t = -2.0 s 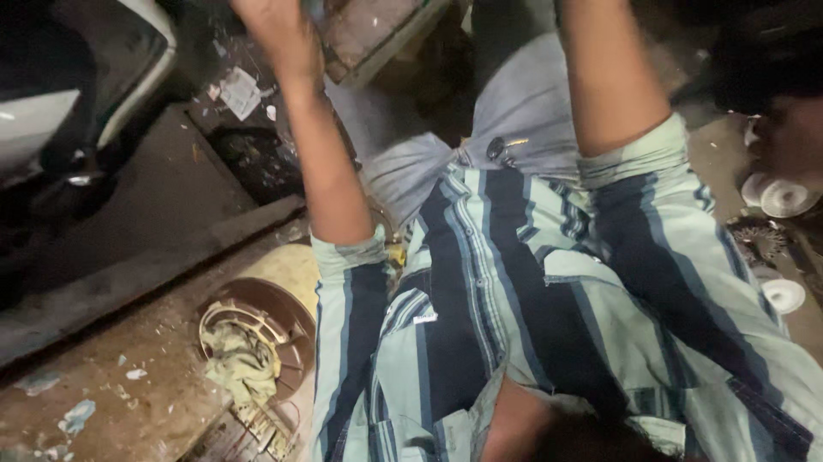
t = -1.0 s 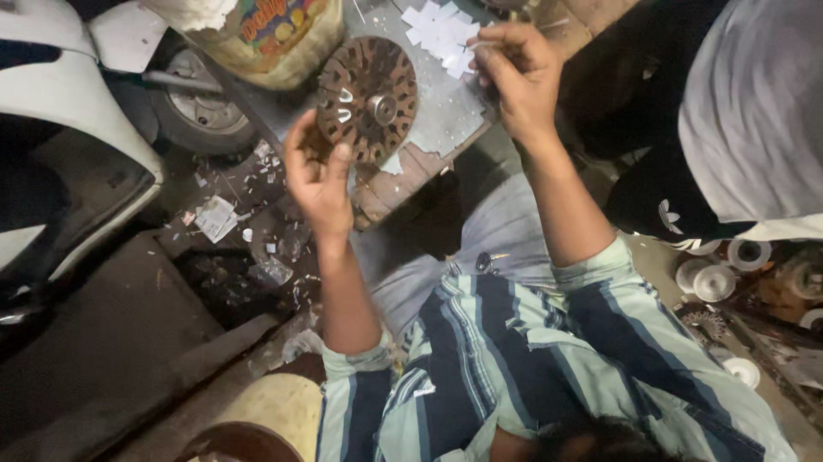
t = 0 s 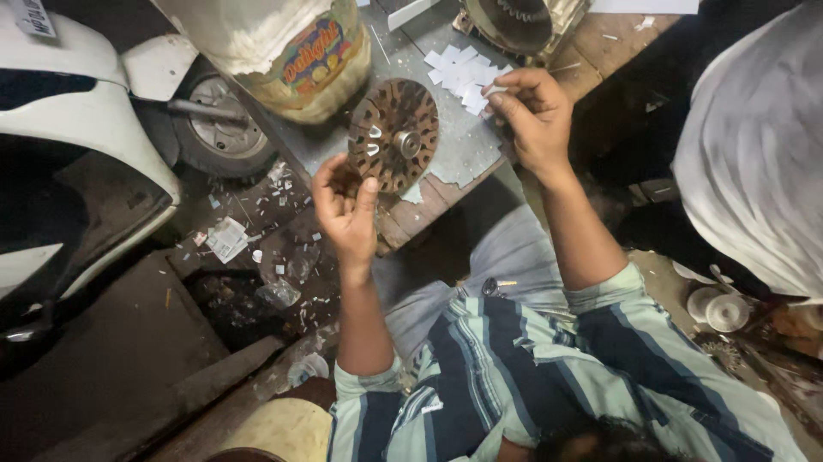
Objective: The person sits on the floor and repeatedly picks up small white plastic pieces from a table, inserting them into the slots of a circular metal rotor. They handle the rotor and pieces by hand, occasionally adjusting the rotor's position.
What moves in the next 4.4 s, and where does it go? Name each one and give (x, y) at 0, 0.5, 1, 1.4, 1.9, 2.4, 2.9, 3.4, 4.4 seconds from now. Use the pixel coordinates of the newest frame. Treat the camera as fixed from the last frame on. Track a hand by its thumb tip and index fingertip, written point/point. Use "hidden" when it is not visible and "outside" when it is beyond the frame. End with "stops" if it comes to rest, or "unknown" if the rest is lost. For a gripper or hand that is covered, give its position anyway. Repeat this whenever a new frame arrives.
round slotted metal rotor: (393, 136) (391, 133) (391, 129) (391, 129) (391, 129) (391, 129) (391, 129) (374, 127) (354, 149)
small white plastic piece: (494, 90) (497, 94) (466, 143) (431, 199) (424, 205) (414, 204) (416, 168) (409, 168) (357, 146)
left hand: (373, 182)/(340, 157) (370, 188)/(335, 165) (391, 189)/(377, 181) (424, 208)/(420, 199) (420, 210)/(417, 205) (409, 210)/(406, 202) (350, 170)/(301, 137) (356, 152)/(338, 127) (351, 170)/(343, 141)
right hand: (497, 97)/(503, 83) (504, 99)/(510, 87) (470, 145)/(477, 125) (442, 206)/(438, 197) (436, 209)/(429, 198) (427, 216)/(417, 203) (430, 179)/(425, 167) (422, 179)/(422, 167) (365, 157)/(367, 155)

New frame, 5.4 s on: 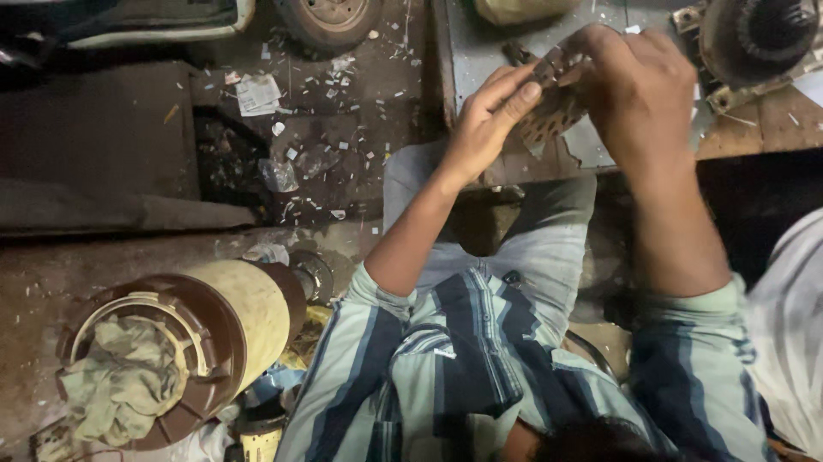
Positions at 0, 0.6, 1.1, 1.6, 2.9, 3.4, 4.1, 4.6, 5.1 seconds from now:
round slotted metal rotor: (556, 90) (571, 83) (562, 74) (562, 74) (562, 74) (544, 73) (544, 78) (558, 73) (561, 66)
small white plastic piece: hidden (556, 72) (546, 64) (546, 64) (546, 64) hidden hidden (571, 44) (578, 35)
small white plastic piece: hidden hidden (659, 142) (581, 182) (544, 120) (544, 57) (551, 56) (556, 54) (564, 46)
left hand: (534, 93)/(541, 66) (534, 100)/(531, 63) (533, 136)/(526, 121) (560, 186)/(565, 167) (522, 131)/(517, 104) (524, 77)/(527, 49) (520, 77)/(531, 53) (527, 79)/(530, 49) (531, 68)/(532, 42)
right hand: (585, 76)/(590, 53) (691, 131)/(710, 110) (660, 149)/(671, 150) (577, 196)/(592, 192) (556, 128)/(564, 117) (550, 68)/(562, 62) (570, 49)/(572, 23) (476, 212)/(478, 211) (478, 201)/(438, 196)

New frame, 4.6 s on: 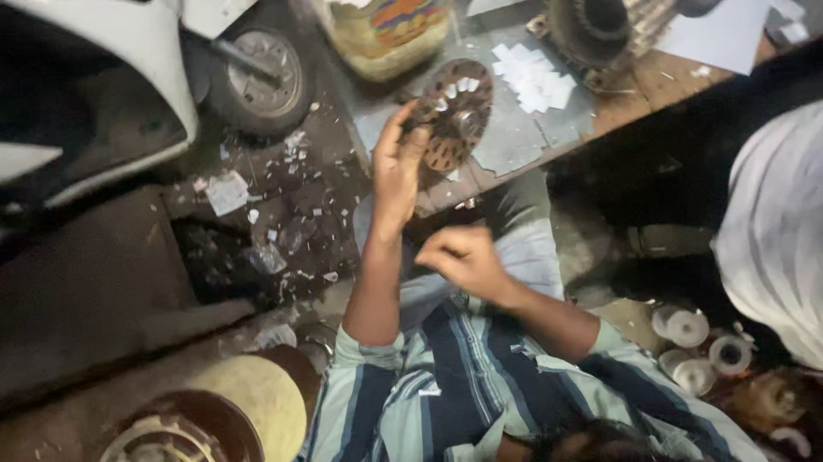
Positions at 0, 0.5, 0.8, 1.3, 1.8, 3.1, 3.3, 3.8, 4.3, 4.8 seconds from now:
round slotted metal rotor: (454, 114) (456, 107) (454, 106) (453, 120) (455, 114) (457, 103) (457, 103) (457, 103) (445, 95) (446, 109)
small white plastic piece: (451, 91) (455, 82) (456, 79) (454, 85) (452, 92) (464, 77) (464, 77) hidden hidden hidden
small white plastic piece: (441, 104) (445, 95) (446, 92) (444, 98) (442, 105) (454, 91) (454, 91) hidden hidden hidden
small white plastic piece: hidden hidden hidden hidden hidden (493, 183) (499, 192) (474, 179) (431, 105) hidden
left hand: (424, 132)/(421, 104) (424, 121)/(421, 97) (424, 116)/(419, 94) (427, 126)/(423, 104) (423, 142)/(417, 110) (488, 188)/(488, 177) (494, 191)/(499, 181) (466, 183)/(464, 171) (431, 134)/(416, 107) (433, 138)/(424, 100)
right hand: (426, 253)/(429, 251) (429, 240)/(394, 246) (409, 305)/(413, 301) (561, 188)/(539, 183) (569, 104)/(572, 83) (505, 189)/(501, 181) (507, 188)/(508, 179) (485, 181)/(485, 171) (436, 110)/(446, 108) (426, 110)/(442, 75)

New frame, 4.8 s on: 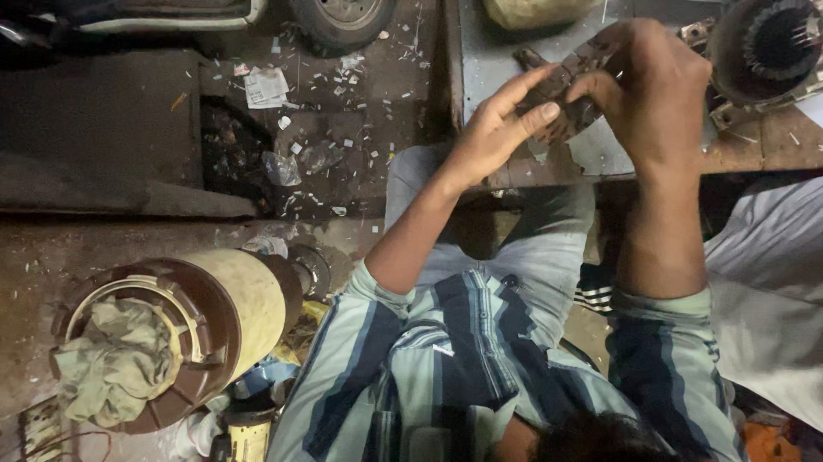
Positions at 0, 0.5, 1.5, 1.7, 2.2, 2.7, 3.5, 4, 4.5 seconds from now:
round slotted metal rotor: (568, 90) (571, 103) (581, 87) (593, 88) (593, 88) (593, 88) (584, 76) (580, 82) (593, 92)
small white plastic piece: hidden hidden (604, 58) (614, 58) (614, 58) (614, 58) hidden hidden (623, 71)
small white plastic piece: hidden hidden (591, 63) (600, 64) (600, 64) (600, 64) hidden hidden (614, 67)
small white plastic piece: hidden hidden (573, 77) (581, 78) (581, 78) (581, 78) hidden hidden (602, 71)
small white plastic piece: hidden hidden (710, 108) (690, 130) (587, 169) (587, 176) (574, 80) (580, 80) (586, 80)
left hand: (550, 112)/(554, 70) (553, 120)/(558, 77) (552, 110)/(540, 66) (549, 126)/(530, 100) (573, 169)/(574, 158) (574, 183)/(584, 166) (557, 102)/(554, 69) (560, 92)/(568, 64) (556, 106)/(560, 63)
right hand: (572, 77)/(612, 46) (618, 86)/(617, 60) (709, 121)/(720, 114) (691, 137)/(688, 136) (588, 175)/(583, 168) (590, 173)/(590, 166) (581, 82)/(591, 85) (581, 72)/(620, 40) (668, 94)/(688, 60)

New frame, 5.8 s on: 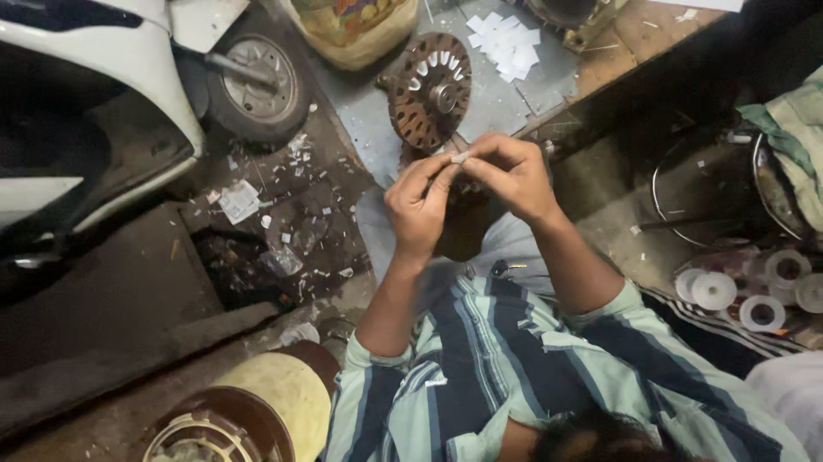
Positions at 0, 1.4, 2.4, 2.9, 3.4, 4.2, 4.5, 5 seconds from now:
round slotted metal rotor: (431, 91) (431, 91) (432, 84) (423, 103) (421, 104) (416, 100) (422, 96) (416, 101)
small white plastic piece: (445, 56) (445, 56) hidden hidden hidden hidden hidden (438, 72)
small white plastic piece: (459, 158) (453, 156) (404, 109) (409, 100) (414, 90) hidden hidden (398, 98)
left hand: (454, 165)/(449, 154) (438, 168)/(436, 152) (416, 118)/(410, 91) (398, 108)/(407, 84) (394, 110)/(402, 86) (390, 106)/(394, 83) (388, 115)/(384, 89) (383, 127)/(377, 99)
right hand: (471, 163)/(469, 161) (464, 159)/(465, 151) (421, 106)/(423, 95) (422, 86)/(429, 44) (422, 82)/(429, 49) (424, 75)/(419, 46) (448, 79)/(439, 44) (535, 67)/(529, 51)

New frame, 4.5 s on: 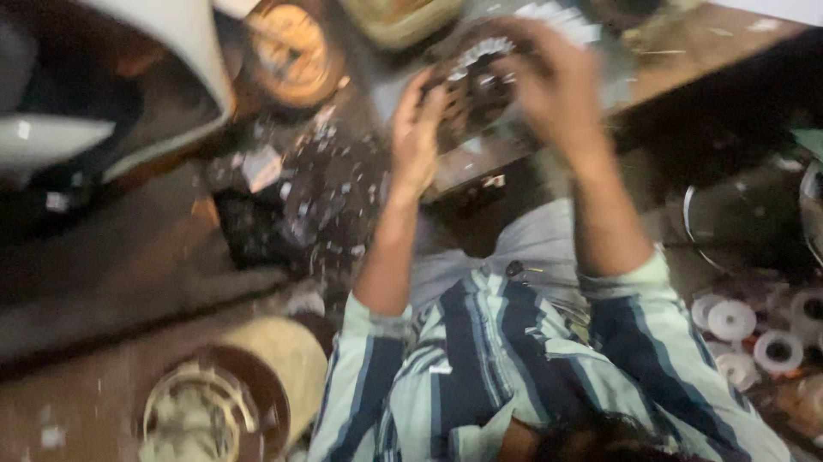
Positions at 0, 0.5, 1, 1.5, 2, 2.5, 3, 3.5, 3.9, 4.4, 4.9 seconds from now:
round slotted metal rotor: (476, 80) (465, 86) (480, 78) (487, 80) (496, 95) (548, 86) (558, 84) (495, 108) (458, 112) (487, 99) (487, 99)
small white plastic piece: hidden (492, 59) (512, 50) (520, 53) (532, 59) hidden hidden hidden (478, 73) (507, 71) (507, 71)
small white plastic piece: hidden (482, 53) (502, 45) (511, 47) (525, 57) hidden hidden hidden (464, 81) (494, 75) (494, 75)
small white plastic piece: hidden (469, 56) (488, 48) (496, 49) (509, 60) hidden hidden hidden (451, 93) (481, 83) (481, 83)
small white plastic piece: hidden (456, 65) (473, 58) (480, 59) (488, 68) hidden hidden hidden (440, 104) (472, 94) (472, 94)
small white plastic piece: hidden (452, 78) (457, 77) (453, 81) (436, 84) hidden hidden hidden hidden hidden hidden
small white plastic piece: hidden hidden hidden hidden hidden hidden hidden hidden (585, 67) (522, 171) (519, 175)
left hand: (438, 95)/(437, 68) (432, 106)/(430, 77) (438, 105)/(423, 68) (436, 110)/(425, 77) (429, 113)/(409, 81) (470, 97)/(452, 67) (475, 93)/(466, 69) (451, 111)/(417, 81) (436, 115)/(400, 82) (511, 186)/(501, 164) (507, 183)/(507, 168)
right hand: (510, 65)/(508, 26) (597, 65)/(595, 47) (579, 69)/(594, 47) (599, 55)/(610, 53) (605, 66)/(616, 57) (612, 78)/(626, 65) (601, 82)/(614, 64) (578, 83)/(584, 66) (577, 80)/(587, 56) (531, 178)/(539, 157) (521, 191)/(530, 166)

